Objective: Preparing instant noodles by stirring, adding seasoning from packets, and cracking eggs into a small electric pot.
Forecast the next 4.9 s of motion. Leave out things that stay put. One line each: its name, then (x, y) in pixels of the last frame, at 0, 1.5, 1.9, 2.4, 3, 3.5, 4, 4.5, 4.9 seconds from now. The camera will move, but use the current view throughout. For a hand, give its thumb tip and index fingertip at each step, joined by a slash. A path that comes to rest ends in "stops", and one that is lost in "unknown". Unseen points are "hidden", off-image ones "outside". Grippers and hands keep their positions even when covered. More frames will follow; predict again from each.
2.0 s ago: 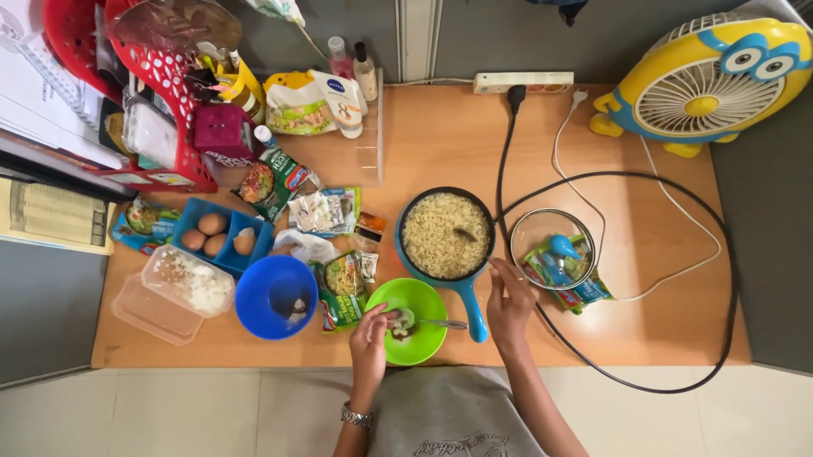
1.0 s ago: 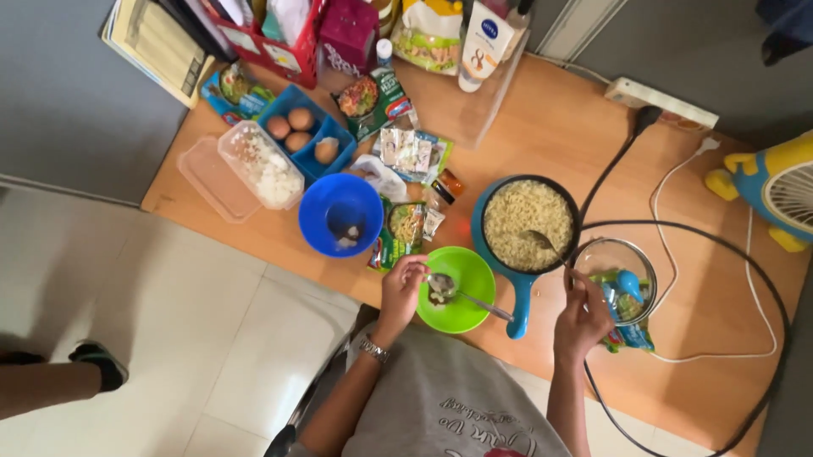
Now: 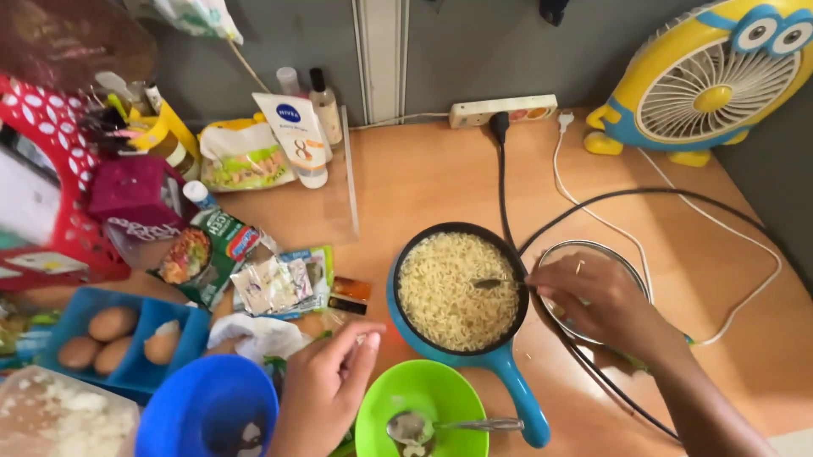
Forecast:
metal stirring spoon: (511, 282) (509, 277) (508, 287) (500, 306) (498, 251) (470, 309) (515, 271) (469, 328) (512, 273)
left hand: (373, 338)/(384, 333) (396, 297)/(383, 271) (391, 321)/(372, 287) (411, 331)/(411, 323) (408, 336)/(403, 323) (395, 329)/(395, 313) (391, 329)/(379, 343) (424, 345)/(408, 335) outside
right hand: (540, 290)/(529, 281) (523, 273)/(517, 267) (518, 281)/(517, 274) (519, 302)/(513, 290) (511, 247)/(509, 238) (493, 304)/(482, 298) (539, 258)/(529, 260) (483, 324)/(473, 319) (529, 259)/(519, 260)

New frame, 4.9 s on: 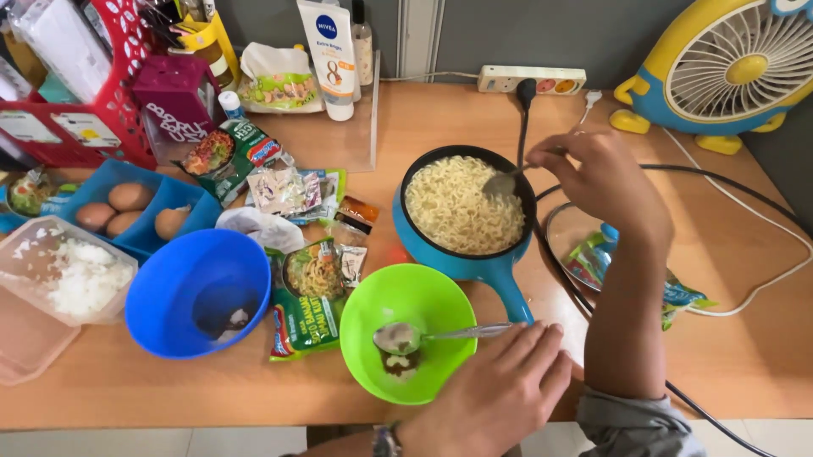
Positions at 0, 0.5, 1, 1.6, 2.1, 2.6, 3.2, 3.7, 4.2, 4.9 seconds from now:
metal stirring spoon: (521, 171) (481, 199) (513, 167) (484, 209) (501, 165) (463, 201) (513, 169) (463, 191) (515, 179) (476, 212)
left hand: (553, 373)/(562, 355) (557, 419)/(590, 391) (527, 381)/(542, 355) (523, 379)/(541, 354) (520, 381)/(540, 352) (520, 381)/(538, 354) (413, 392)/(402, 377) (394, 392)/(388, 396) (509, 412)/(478, 430) (532, 360)/(505, 381)
right hand: (540, 154)/(530, 160) (504, 186)/(491, 188) (533, 149)/(523, 153) (499, 194)/(486, 195) (512, 150)/(505, 151) (482, 189)/(469, 189) (531, 151)/(522, 158) (487, 178)/(475, 176) (541, 157)/(529, 168) (502, 197)/(490, 194)

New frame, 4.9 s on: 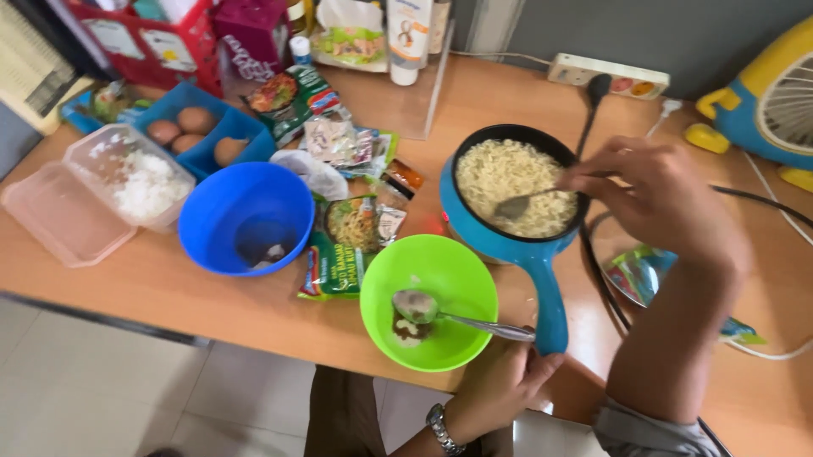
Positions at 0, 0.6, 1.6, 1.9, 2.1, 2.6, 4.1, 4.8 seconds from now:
metal stirring spoon: (539, 194) (543, 155) (577, 160) (527, 155) (516, 173) (554, 194) (552, 154) (533, 160)
left hand: (561, 356)/(528, 372) (557, 354)/(543, 367) (555, 357)/(537, 369) (557, 357)/(539, 372) (557, 358)/(538, 372) (555, 358)/(537, 367) (554, 359)/(544, 359) (552, 366)/(542, 361)
right hand: (570, 184)/(558, 178) (569, 146)/(559, 142) (594, 144)/(584, 151) (541, 147)/(532, 147) (531, 163)/(521, 164) (583, 182)/(568, 180) (573, 143)/(567, 141) (560, 137)/(557, 144)

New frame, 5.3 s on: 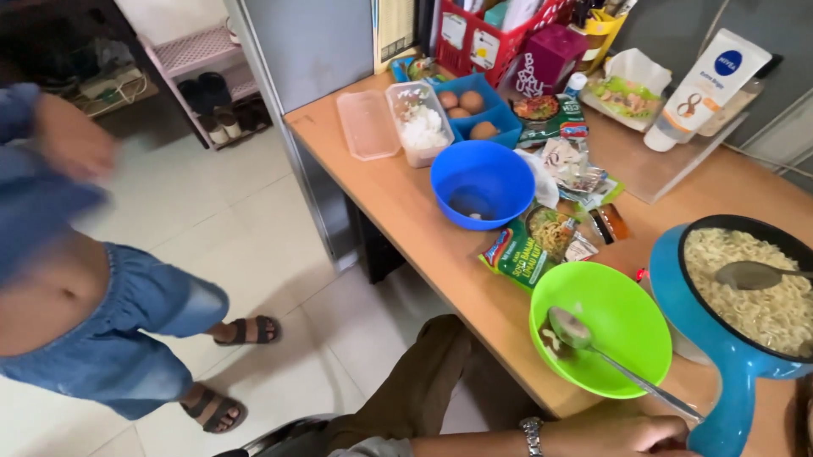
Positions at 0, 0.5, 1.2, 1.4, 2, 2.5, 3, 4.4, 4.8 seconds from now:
left hand: outside/(676, 454) outside outside outside outside stops

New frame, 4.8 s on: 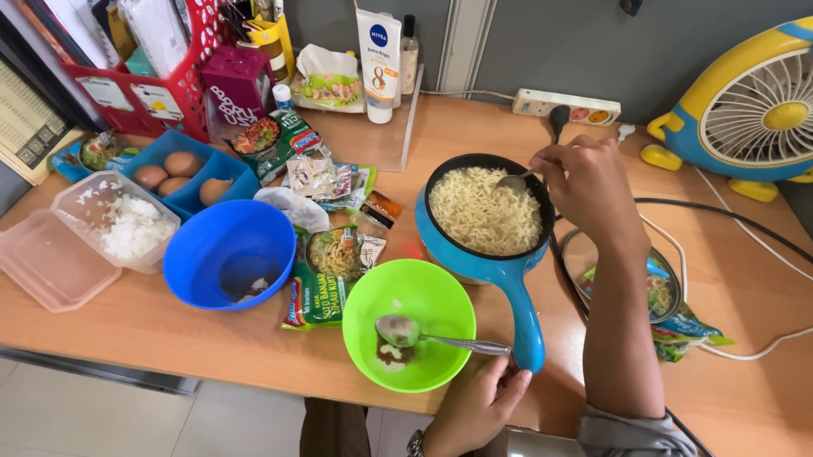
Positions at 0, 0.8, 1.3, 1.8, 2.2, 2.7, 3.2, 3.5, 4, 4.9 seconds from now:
metal stirring spoon: (527, 174) (516, 180) (514, 194) (520, 184) (504, 189) (523, 162) (515, 194) (517, 200) (575, 189) (554, 187)
right hand: (541, 161)/(534, 164) (529, 163)/(523, 169) (537, 158)/(527, 179) (558, 140)/(545, 160) (521, 161)/(514, 175) (537, 149)/(533, 151) (524, 173)/(519, 185) (525, 180)/(520, 187) (588, 169)/(580, 168) (568, 169)/(557, 170)

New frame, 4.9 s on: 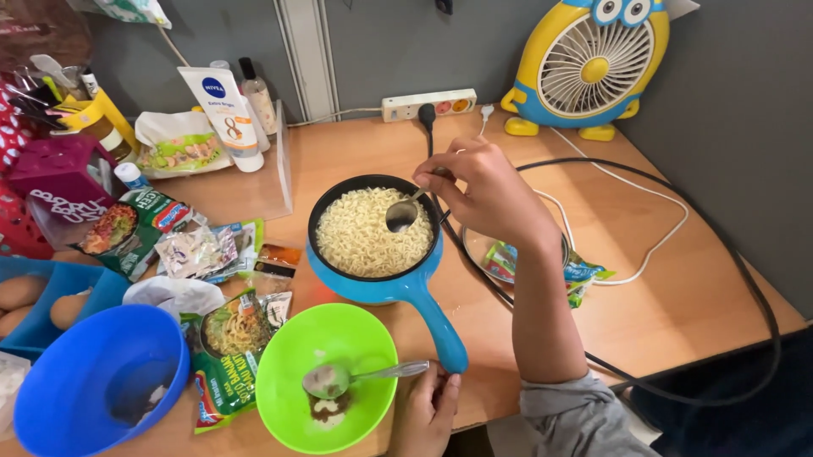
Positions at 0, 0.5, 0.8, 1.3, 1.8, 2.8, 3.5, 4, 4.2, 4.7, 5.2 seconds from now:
metal stirring spoon: (417, 196) (418, 195) (421, 192) (402, 208) (381, 225) (398, 213) (395, 204) (383, 195) (385, 210) (401, 194) (393, 210)
right hand: (422, 176)/(415, 179) (427, 177)/(417, 178) (429, 175)/(422, 177) (408, 181)/(406, 189) (383, 200)/(386, 205) (396, 191)/(402, 202) (401, 178)/(404, 191) (387, 179)/(386, 186) (390, 173)/(393, 197) (426, 148)/(414, 173) (397, 171)/(404, 193)

